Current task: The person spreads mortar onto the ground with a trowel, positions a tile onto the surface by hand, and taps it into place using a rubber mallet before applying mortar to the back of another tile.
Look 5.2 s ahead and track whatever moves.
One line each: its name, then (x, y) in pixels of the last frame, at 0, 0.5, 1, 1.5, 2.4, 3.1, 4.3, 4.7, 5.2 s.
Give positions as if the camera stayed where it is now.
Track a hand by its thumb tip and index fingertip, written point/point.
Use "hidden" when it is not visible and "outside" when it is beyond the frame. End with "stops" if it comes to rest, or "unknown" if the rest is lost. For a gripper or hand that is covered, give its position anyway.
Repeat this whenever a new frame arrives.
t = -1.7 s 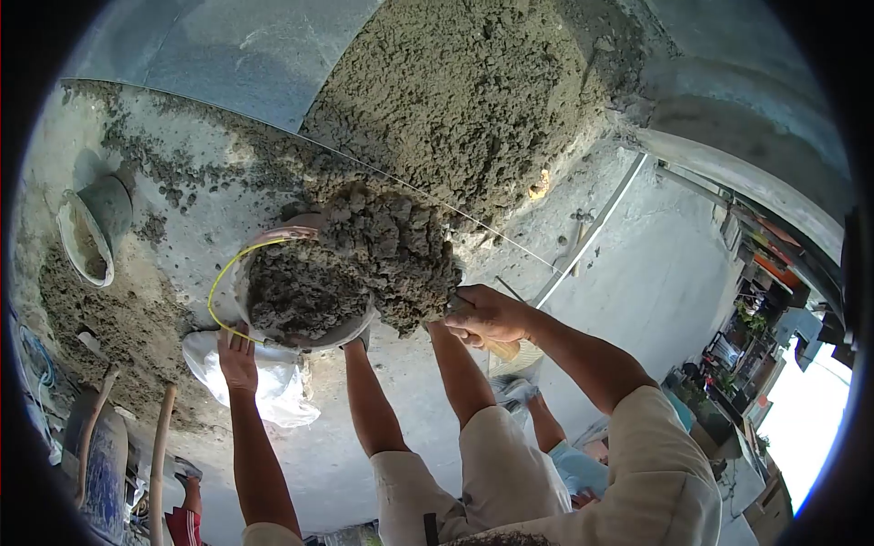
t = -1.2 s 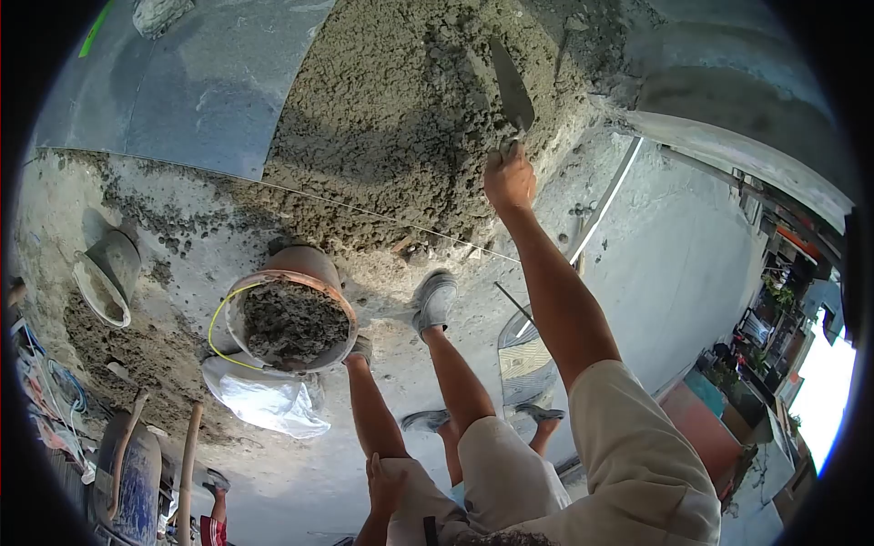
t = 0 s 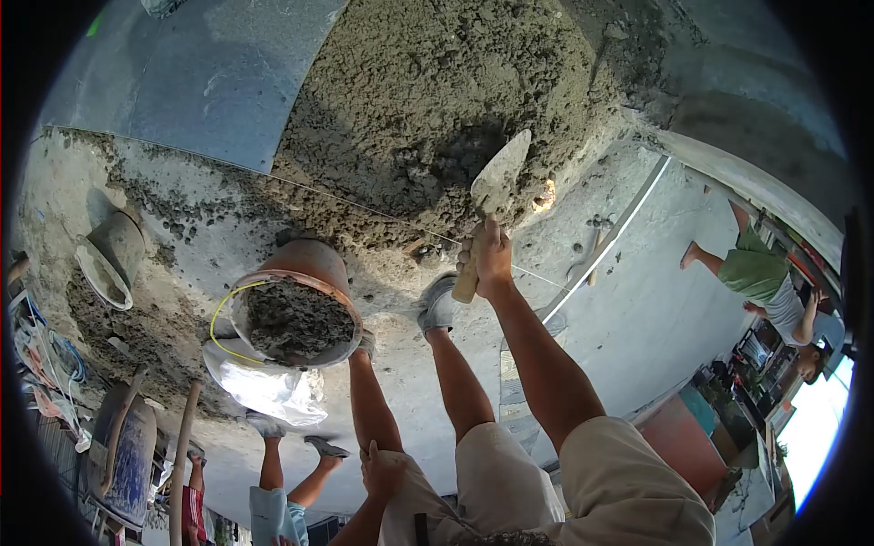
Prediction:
metal trowel with wooden handle: (496, 187) (387, 127) (434, 37) (445, 194) (309, 304) (327, 360) (480, 216) (467, 215) (423, 175)
left hand: (404, 462)/(370, 441) (401, 463)/(369, 442) (402, 462)/(371, 442) (401, 463)/(370, 442) (247, 326)/(259, 309) (254, 356)/(266, 329) (401, 229)/(437, 212) (397, 242)/(436, 215) (406, 250)/(438, 235)
right hand: (484, 207)/(470, 229) (408, 158)/(426, 162) (451, 44)/(466, 51) (474, 224)/(491, 225) (350, 357)/(355, 342) (321, 376)/(327, 367) (469, 265)/(483, 256) (506, 230)/(514, 214) (479, 176)/(483, 166)

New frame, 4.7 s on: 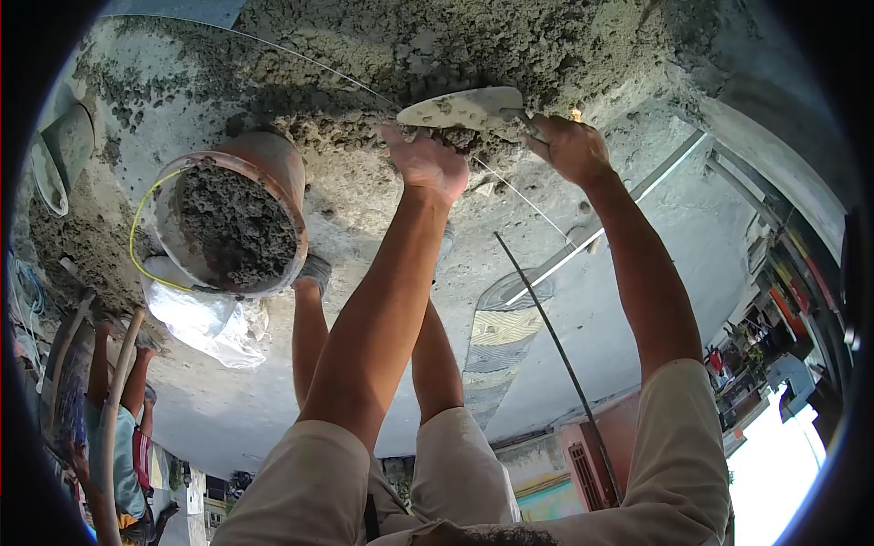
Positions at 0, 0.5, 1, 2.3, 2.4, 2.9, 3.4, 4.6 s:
metal trowel with wooden handle: (475, 111) (426, 44) (463, 77) (481, 73) (423, 43) (286, 43) (328, 15) (530, 3)
left hand: (372, 123)/(433, 108) (383, 136)/(430, 136) (382, 281)/(381, 269) unknown
right hand: (524, 138)/(537, 123) (503, 56)/(509, 51) (527, 77)/(523, 52) (481, 106)/(463, 135) (417, 71)/(393, 102) (294, 78)/(330, 88) (375, 18)/(403, 6) (567, 68)/(558, 38)

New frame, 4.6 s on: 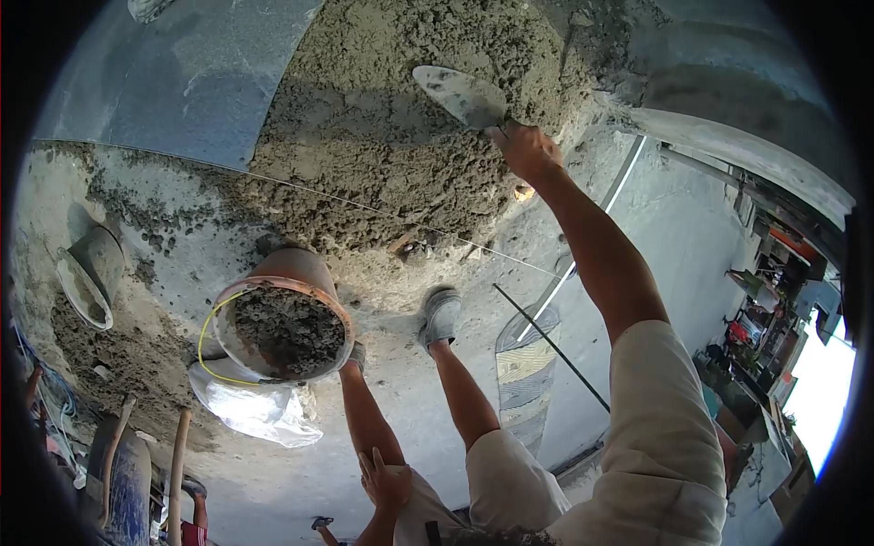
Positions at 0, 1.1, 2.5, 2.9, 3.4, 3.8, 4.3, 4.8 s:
metal trowel with wooden handle: (468, 101) (478, 90) (331, 72) (445, 128) (403, 304) (314, 290) (328, 328) (373, 352)
right hand: (509, 147)/(496, 124) (474, 107)/(455, 125) (349, 97)/(359, 110) (414, 233)/(433, 218) (437, 366)/(446, 352) (370, 337)/(363, 326) (341, 368)/(346, 355) (404, 414)/(406, 405)

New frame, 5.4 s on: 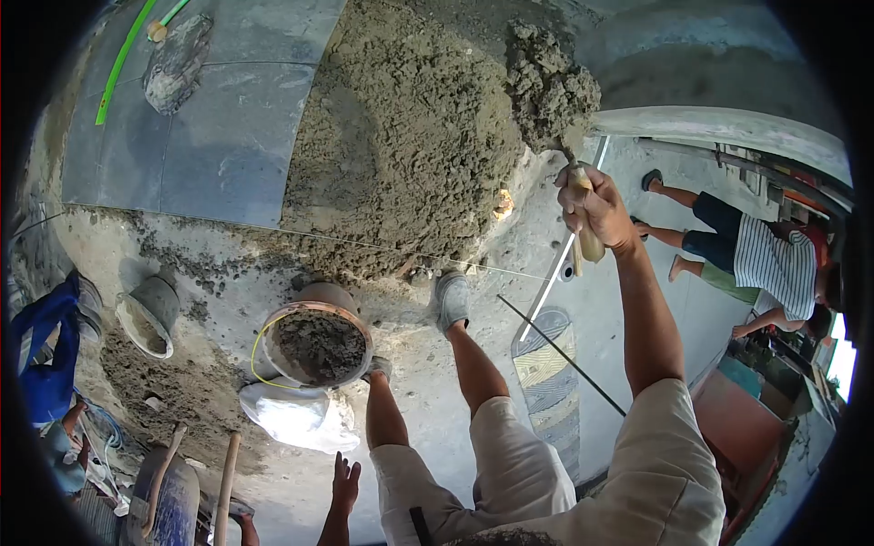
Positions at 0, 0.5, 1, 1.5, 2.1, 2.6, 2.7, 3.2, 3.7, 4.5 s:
metal trowel with wooden handle: (557, 109) (494, 77) (399, 95) (378, 93) (340, 87) (306, 188) (307, 211) (303, 233) (317, 201) (418, 211)
left hand: (358, 465)/(337, 452) (406, 455)/(381, 448) (412, 456)/(384, 451) (447, 432)/(410, 423) (471, 431)/(439, 416) (461, 440)/(430, 424) (458, 443)/(428, 427) (452, 449)/(425, 432) (455, 445)/(428, 430) (460, 436)/(433, 421)
right hand: (568, 195)/(560, 186) (505, 117)/(508, 113) (388, 118)/(387, 128) (368, 117)/(373, 125) (362, 124)/(363, 119) (340, 234)/(340, 227) (341, 255)/(341, 248) (336, 272)/(341, 267) (340, 188)/(347, 171) (448, 193)/(460, 183)

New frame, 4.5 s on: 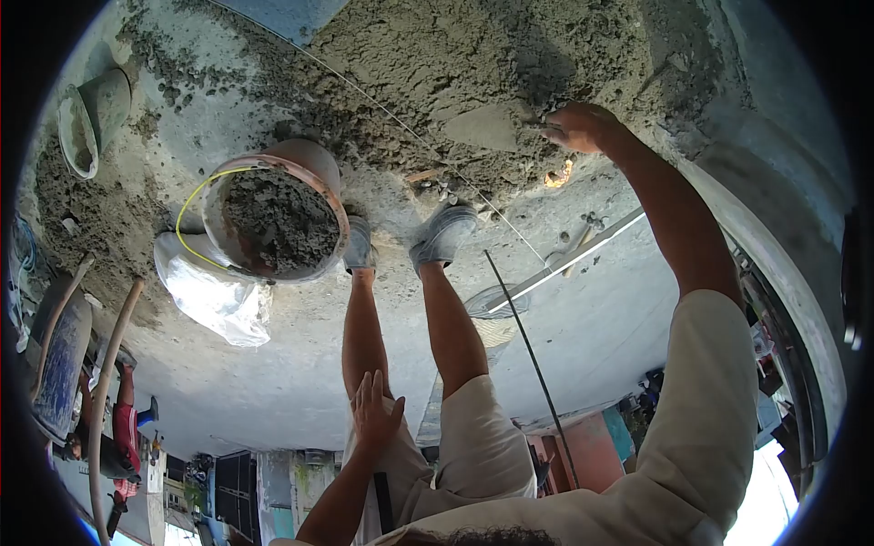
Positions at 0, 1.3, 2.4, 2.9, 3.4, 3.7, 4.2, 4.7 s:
metal trowel with wooden handle: (494, 127) outside outside outside outside (502, 49) (718, 145) (439, 214)
right hand: (546, 133)/(560, 132) (619, 7)/outside outside outside (485, 35)/(483, 34) (516, 124)/(506, 104) (631, 191)/(635, 191) (467, 257)/(485, 242)

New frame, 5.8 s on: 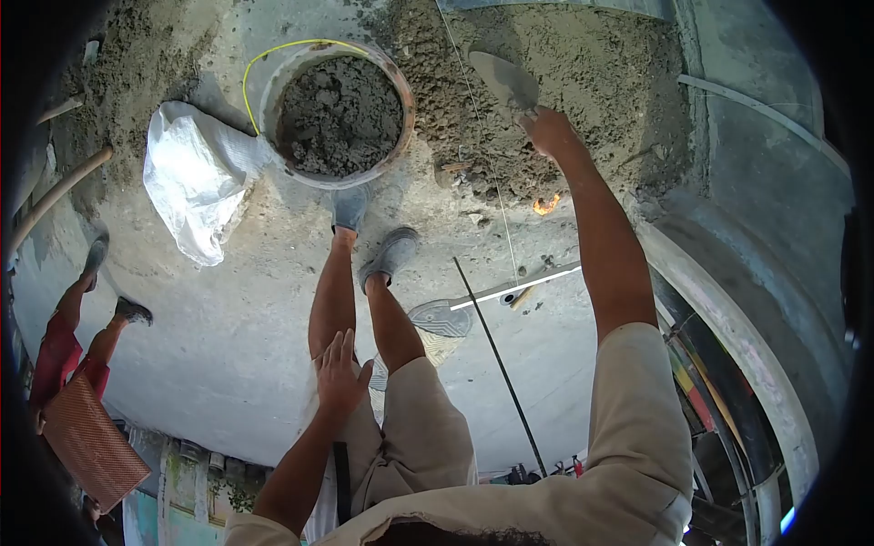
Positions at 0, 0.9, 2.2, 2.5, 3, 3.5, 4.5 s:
metal trowel with wooden handle: (508, 83) (528, 198) (353, 118) stops
dark gray square tile with brown back: (93, 445) (93, 445) (103, 458) hidden hidden hidden (778, 256)
left hand: (371, 364)/(348, 331) (368, 362)/(344, 331) (146, 474)/(144, 446) unknown
right hand: (519, 118)/(535, 112) (545, 240)/(550, 237) (158, 530)/(126, 533) unknown

